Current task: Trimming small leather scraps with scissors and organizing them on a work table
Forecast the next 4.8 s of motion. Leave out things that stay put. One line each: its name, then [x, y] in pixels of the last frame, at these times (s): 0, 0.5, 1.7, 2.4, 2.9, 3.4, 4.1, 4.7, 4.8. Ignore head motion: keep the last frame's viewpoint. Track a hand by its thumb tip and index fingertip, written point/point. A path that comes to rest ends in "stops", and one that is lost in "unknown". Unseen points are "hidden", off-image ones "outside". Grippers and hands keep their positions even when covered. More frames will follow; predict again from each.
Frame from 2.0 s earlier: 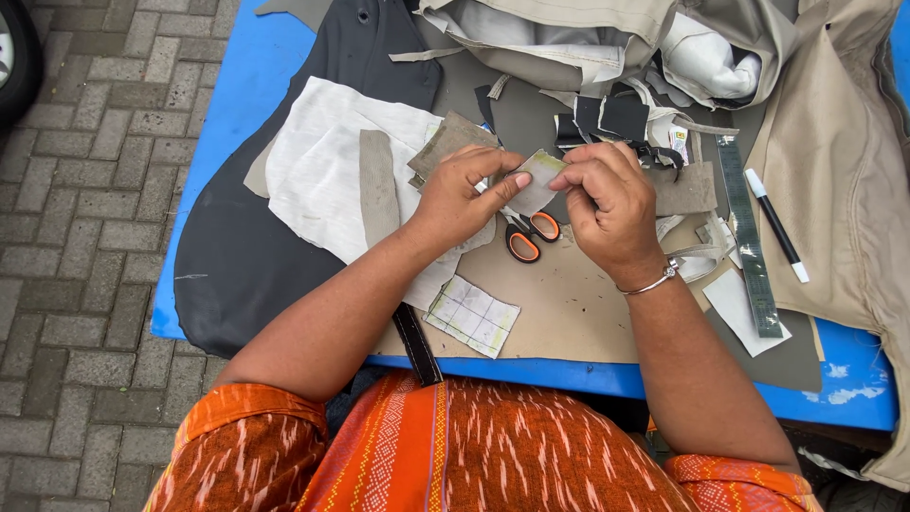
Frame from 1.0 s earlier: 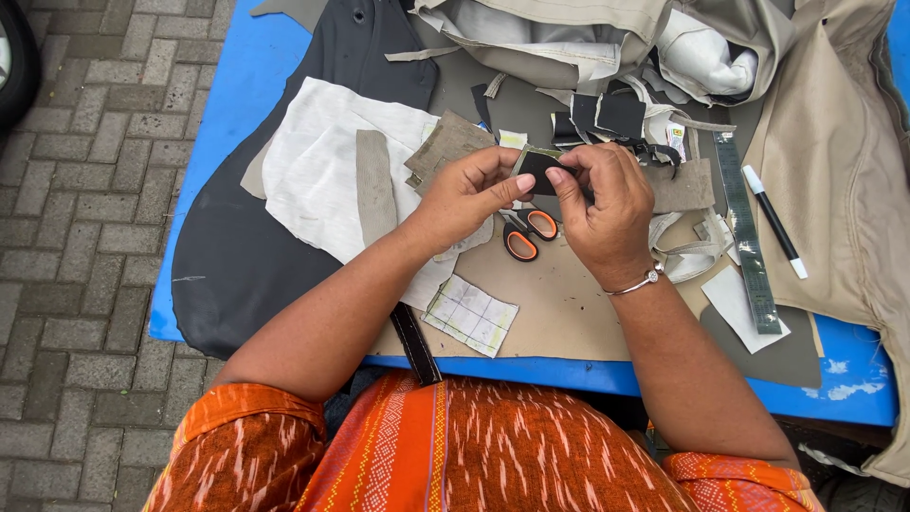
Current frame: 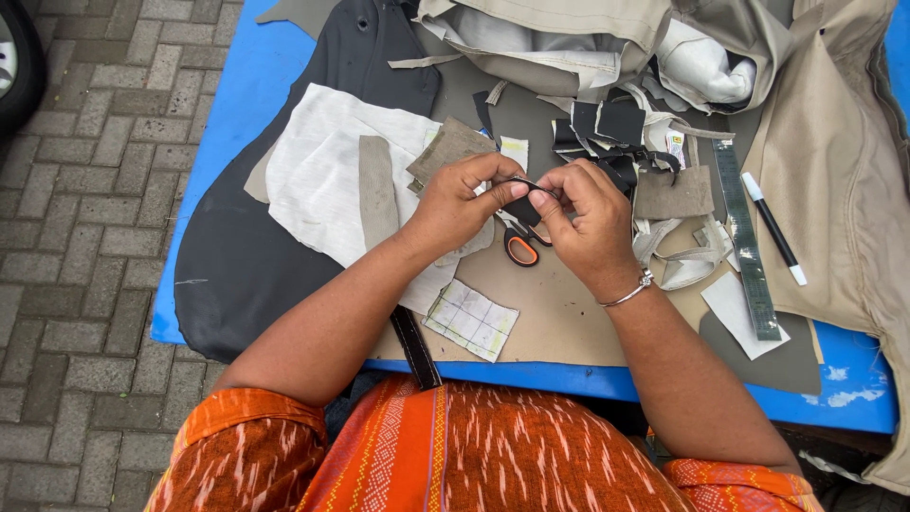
black leather scrap with pale backing: [526, 202] [527, 166] [528, 196] [622, 123] stops
black leather scrap with white backing: [515, 155] [515, 155] [515, 155] [515, 155] [515, 155] [505, 163] [523, 163] [496, 154] [500, 148]
left hand: [526, 185]/[525, 179] [518, 171]/[515, 133] [525, 184]/[523, 191] [519, 174]/[512, 162] [507, 197]/[508, 151] [511, 190]/[515, 140] [510, 169]/[511, 141] stops
right hand: [536, 186]/[541, 191] [538, 178]/[536, 177] [545, 177]/[538, 192] [618, 138]/[624, 138] [528, 188]/[535, 162] [515, 198]/[510, 166] [529, 187]/[527, 154] [531, 190]/[511, 158] [522, 189]/[510, 186]

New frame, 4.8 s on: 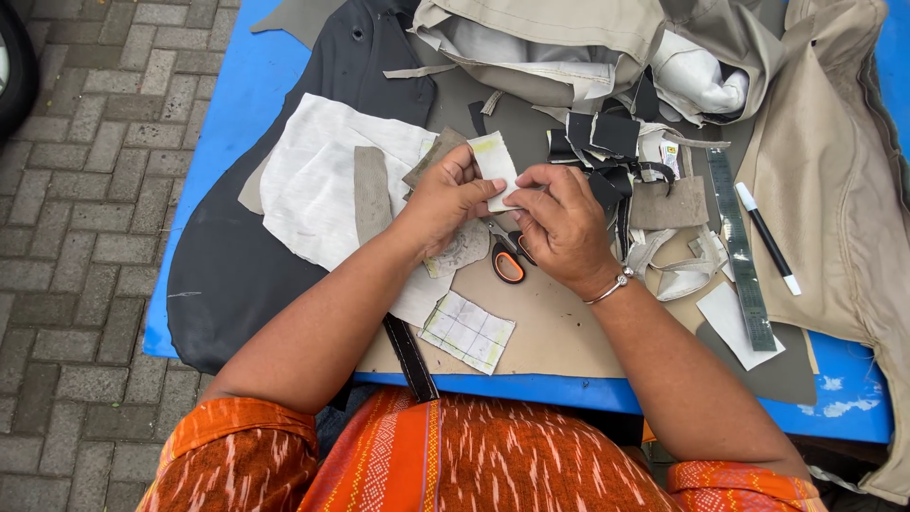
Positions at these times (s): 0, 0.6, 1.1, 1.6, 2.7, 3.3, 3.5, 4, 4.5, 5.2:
black leather scrap with white backing: [495, 171] [520, 194] [520, 200] [521, 207] [534, 205] [616, 141] [620, 154] stops
wide tan leather piece: [434, 155] [434, 155] [434, 155] [434, 155] [434, 155] [457, 170] [452, 148] [480, 140] [519, 178] [528, 190]
left hand: [506, 180]/[502, 156] [524, 209]/[527, 193] [525, 196]/[528, 179] [522, 194]/[523, 180] [527, 215]/[518, 219] [456, 189]/[445, 140] [451, 166]/[451, 123] [484, 160]/[480, 131] [497, 165]/[517, 160] [523, 197]/[530, 183]
right hand: [517, 204]/[506, 201] [528, 187]/[530, 181] [533, 187]/[535, 187] [535, 191]/[533, 199] [555, 184]/[545, 189] [621, 157]/[608, 132] [551, 187]/[541, 168] [505, 213]/[531, 154] [547, 190]/[534, 180] [558, 182]/[561, 172]

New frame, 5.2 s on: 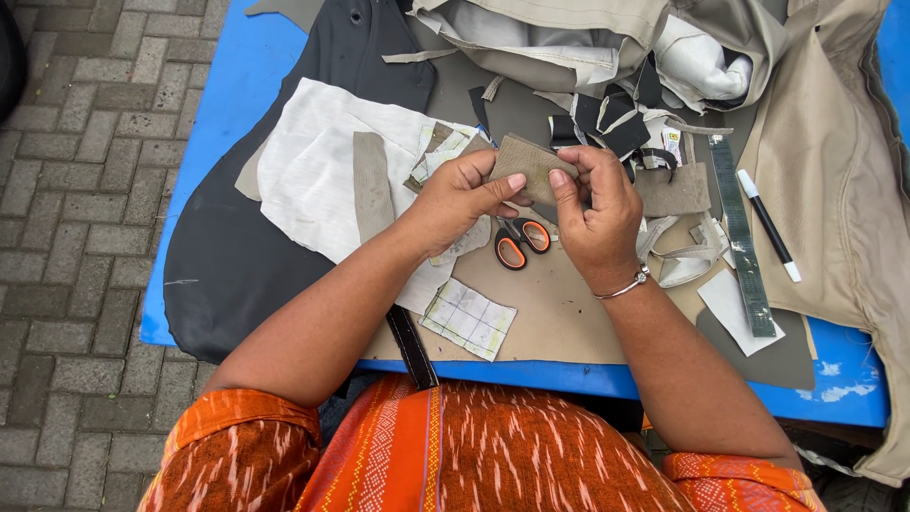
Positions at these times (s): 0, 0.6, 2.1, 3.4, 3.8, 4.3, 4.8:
wide tan leather piece: [533, 171] [531, 169] [520, 189] [602, 117] stops
narrow tan leather piece: hidden hidden hidden [477, 157] [470, 150] [481, 116] [491, 123]
orange and black scissors: [510, 230] [510, 230] [510, 230] [510, 230] [510, 230] [507, 221] [694, 167]
left hand: [525, 181]/[532, 168] [533, 192]/[528, 143] [517, 171]/[508, 188] [452, 193]/[439, 158] [455, 174]/[445, 159] [459, 129]/[465, 99] [479, 142]/[474, 107]
right hand: [560, 166]/[564, 156] [553, 169]/[558, 165] [540, 184]/[540, 204] [562, 164]/[558, 138] [543, 179]/[535, 159] [518, 235]/[494, 197] [722, 164]/[701, 133]

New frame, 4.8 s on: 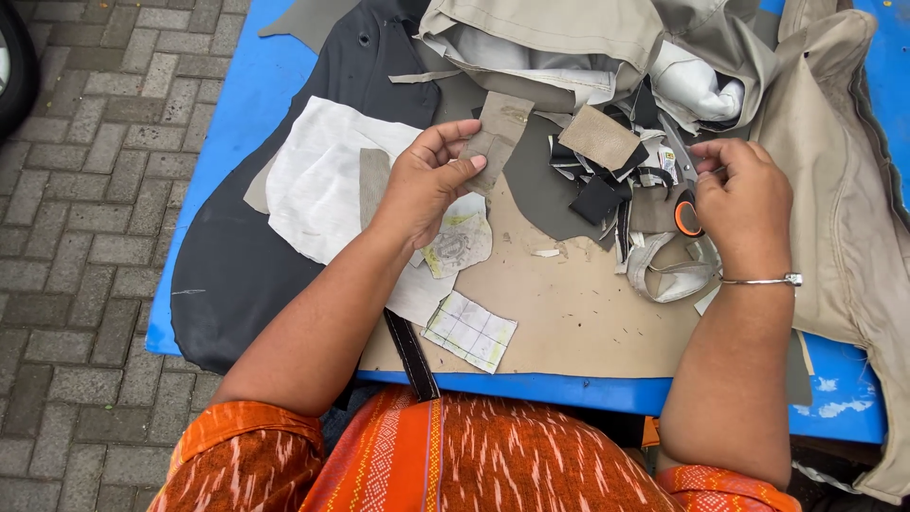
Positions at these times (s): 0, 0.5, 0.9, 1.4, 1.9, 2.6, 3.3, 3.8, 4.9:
narrow tan leather piece: [492, 141] [509, 173] [529, 188] [527, 200] [521, 220] [533, 209] [532, 183] [582, 201] hidden
gray leather scrap with scribbled backing: [456, 242] [456, 242] [456, 242] [456, 242] [456, 242] [456, 242] [456, 242] [466, 246] [529, 197]
orange and black scissors: [688, 185] [666, 210] stops
left hand: [481, 160]/[476, 126] [519, 197]/[511, 151] [509, 178]/[529, 180] [528, 207]/[534, 198] [520, 196]/[521, 206] [530, 197]/[528, 224] [523, 191]/[521, 217] [481, 254]/[463, 211] [506, 171]/[521, 180]
right hand: [715, 183]/[694, 153] [513, 215]/[509, 211] [540, 193]/[547, 185] [546, 186]/[554, 188] [531, 200]/[536, 209] [545, 195]/[540, 212] [536, 191]/[536, 214] [605, 192]/[613, 207] [541, 194]/[542, 192]

